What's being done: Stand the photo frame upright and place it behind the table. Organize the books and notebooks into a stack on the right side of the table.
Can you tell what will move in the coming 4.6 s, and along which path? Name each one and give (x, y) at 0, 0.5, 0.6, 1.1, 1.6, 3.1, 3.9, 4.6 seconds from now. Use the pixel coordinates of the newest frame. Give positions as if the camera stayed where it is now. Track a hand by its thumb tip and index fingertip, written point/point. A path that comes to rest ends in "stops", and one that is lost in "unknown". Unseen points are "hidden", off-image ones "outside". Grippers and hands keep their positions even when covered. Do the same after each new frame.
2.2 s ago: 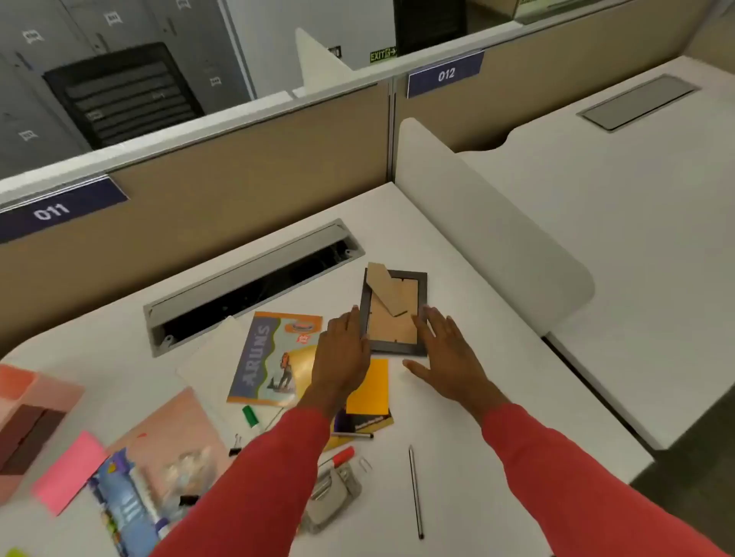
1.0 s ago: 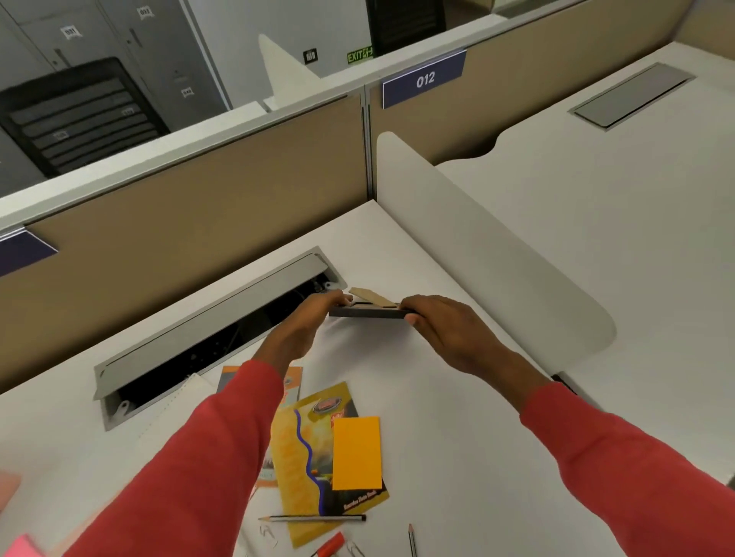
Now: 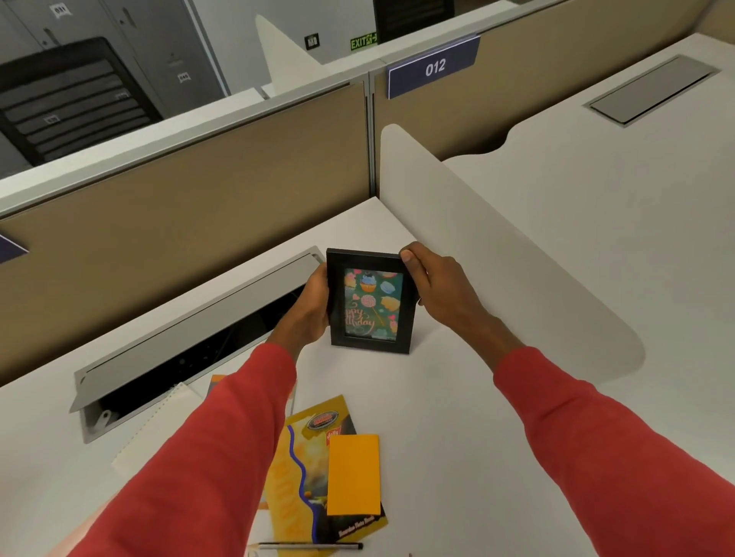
black photo frame: (372, 302) (368, 312) (368, 312) (359, 317) stops
pink notebook: outside outside outside outside outside outside outside (286, 443)
left hand: (330, 262)/(362, 276) (306, 304)/(329, 303) (307, 322)/(319, 312) (318, 352)/(316, 335) (262, 422)/(240, 395) outside outside (228, 499)/(197, 470)
right hand: (408, 253)/(408, 267) (432, 310)/(416, 298) (421, 334)/(412, 320) (407, 341)/(410, 323) (385, 397)/(394, 376) outside outside (334, 433)/(341, 399)

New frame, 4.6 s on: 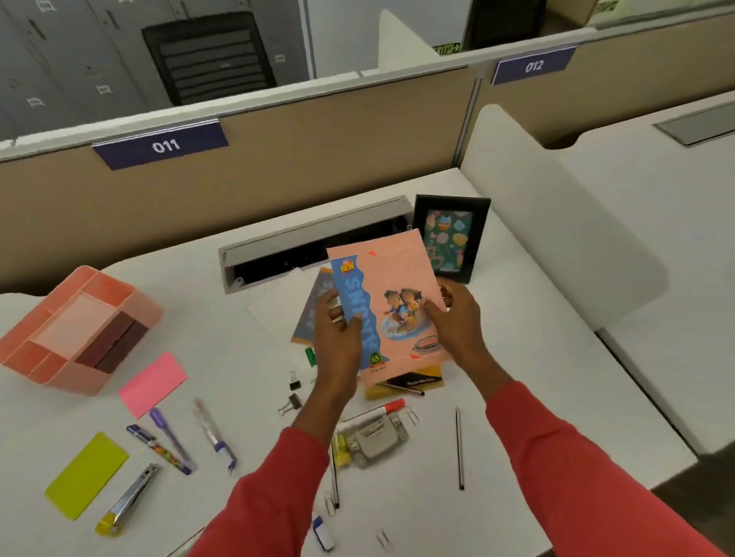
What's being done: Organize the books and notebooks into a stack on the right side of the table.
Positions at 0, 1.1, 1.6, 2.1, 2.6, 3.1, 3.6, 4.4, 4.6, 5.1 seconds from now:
pink notebook: (387, 304) (488, 347) stops
white spiral notepad: (279, 304) (279, 304) (279, 304) (279, 305) (282, 301) (201, 290) (202, 339) (266, 370) (274, 372) (322, 439)
yellow notebook: (404, 380) (404, 380) (404, 380) (404, 380) (404, 380) (404, 380) (404, 380) (365, 344) (372, 323) (310, 364)
orange sticky note pad: (421, 347) (421, 347) (408, 343) (374, 354) (370, 355) (372, 358) (321, 387) (325, 384) stops
left hand: (358, 315)/(340, 293) (466, 366)/(449, 344) (324, 327)/(306, 315) (288, 316)/(259, 325) (263, 310)/(255, 306) (158, 293)/(148, 295) (140, 329)/(130, 327) (212, 351)/(227, 350) (222, 349)/(235, 345) (260, 350)/(277, 343)
right hand: (427, 300)/(433, 281) (517, 338)/(526, 318) (412, 357)/(418, 325) (368, 382)/(368, 347) (364, 383)/(365, 346) (364, 369)/(375, 365) (330, 369)/(341, 347) (382, 318)/(386, 318) (392, 297)/(397, 294) (342, 336)/(348, 327)

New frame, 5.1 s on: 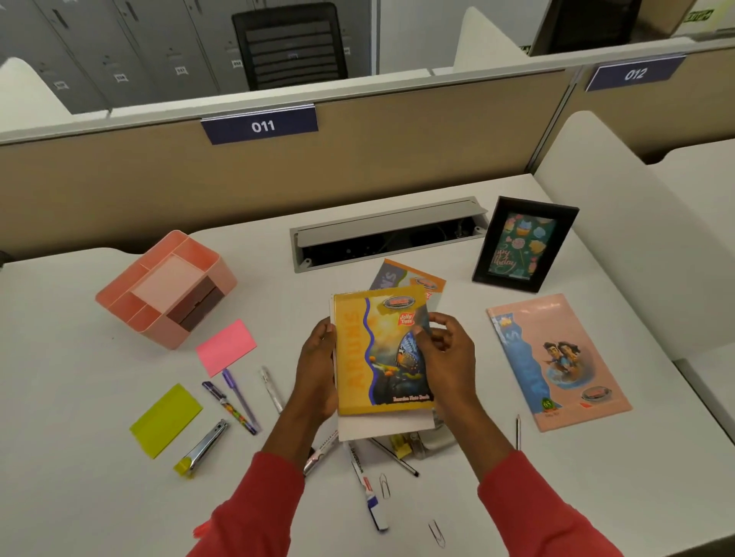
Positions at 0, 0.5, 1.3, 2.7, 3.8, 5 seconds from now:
white spiral notepad: (385, 423) (364, 413) (347, 407) (401, 422) (579, 399) (581, 406)
yellow notebook: (384, 349) (353, 353) (335, 359) (376, 293) (519, 351) (521, 359)
grey and orange Aruns notebook: (407, 284) (405, 300) (404, 307) (385, 350) (533, 348) (532, 356)
left hand: (335, 329)/(349, 324) (317, 329)/(323, 323) (297, 333)/(303, 327) (343, 322)/(365, 325) (533, 349)/(521, 334) (520, 358)/(519, 350)
right hand: (417, 326)/(423, 318) (406, 315)/(429, 311) (408, 305)/(436, 302) (415, 342)/(433, 310) (567, 340)/(574, 326) (582, 346)/(584, 327)

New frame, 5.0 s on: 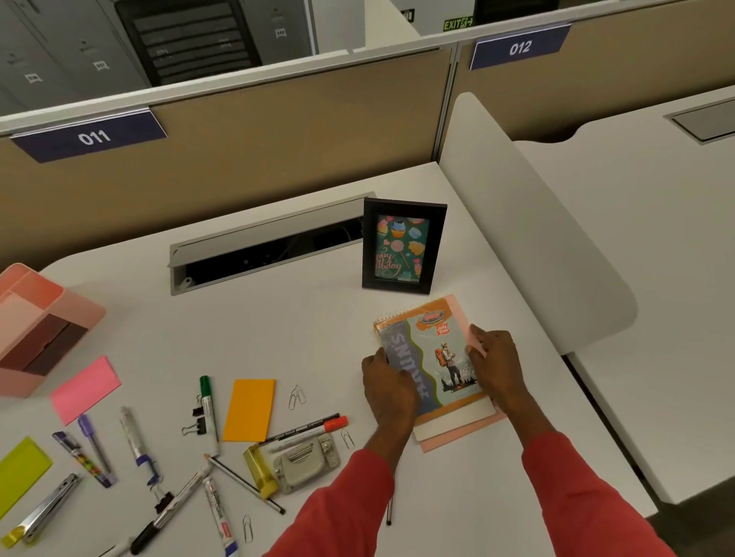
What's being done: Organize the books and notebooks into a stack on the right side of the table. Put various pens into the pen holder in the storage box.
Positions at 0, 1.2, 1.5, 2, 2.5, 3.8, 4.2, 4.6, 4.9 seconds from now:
grey and orange Aruns notebook: (434, 359) (462, 343) stops
pink desk organizer: (40, 330) (40, 330) (40, 330) (32, 328) (43, 365) (11, 382) stops
white marker with blue cap: (138, 443) (138, 443) (138, 443) (138, 443) (138, 443) (27, 413) outside outside outside
white marker with red cap: outside outside outside outside outside (63, 537) (5, 529) outside outside
left hand: (400, 371)/(400, 362) (79, 435)/(35, 412) outside outside outside outside/(60, 524) outside/(1, 521) outside outside
right hand: (471, 349)/(476, 328) (137, 397)/(152, 363) (49, 319)/(78, 295) (53, 304)/(57, 319) (73, 369)/(78, 364) (15, 425)/(18, 407) outside outside outside

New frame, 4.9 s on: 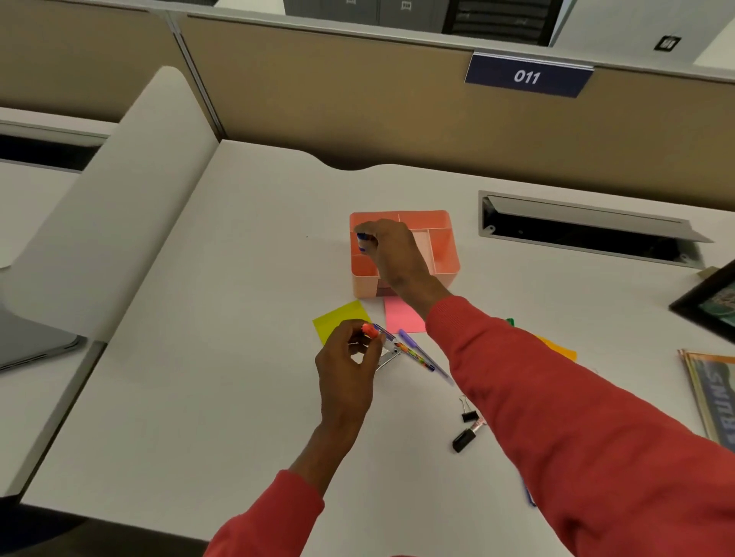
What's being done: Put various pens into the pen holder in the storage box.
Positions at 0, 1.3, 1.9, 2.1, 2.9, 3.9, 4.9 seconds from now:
white marker with blue cap: (363, 240) (352, 229) stops
white marker with red cap: (370, 332) (363, 233) stops
white marker with green cap: (510, 322) (510, 322) (510, 322) (513, 353) (449, 249) (362, 237) (362, 237)
left hand: (379, 335)/(374, 332) (367, 343)/(364, 322) (452, 393)/(450, 365) (470, 412)/(465, 384) (448, 394)/(440, 370) (428, 392)/(429, 368) (578, 434)/(589, 406)
right hand: (369, 243)/(358, 231) (365, 234)/(362, 222) (519, 345)/(516, 332) (522, 359)/(527, 348) (464, 239)/(467, 224) (390, 263)/(394, 244) (643, 426)/(634, 410)

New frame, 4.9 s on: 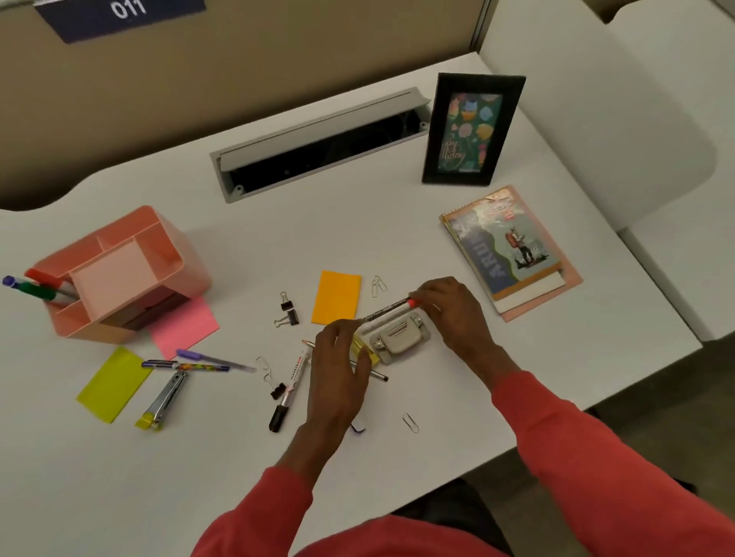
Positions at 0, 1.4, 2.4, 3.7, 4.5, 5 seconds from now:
white marker with orange-red cap: (390, 314) (32, 289) (59, 292) stops
white marker with black cap: (288, 392) (288, 392) (288, 392) (117, 333) (40, 288) (38, 298)
left hand: (363, 352)/(361, 321) (196, 405)/(185, 382) (237, 412)/(230, 387) (240, 421)/(231, 390) (211, 419)/(200, 390) (229, 413)/(220, 384)
right hand: (425, 305)/(413, 295) (15, 276)/(13, 274) (257, 375)/(239, 366) (119, 336)/(104, 321) (13, 294)/(13, 287) (122, 324)/(108, 301)

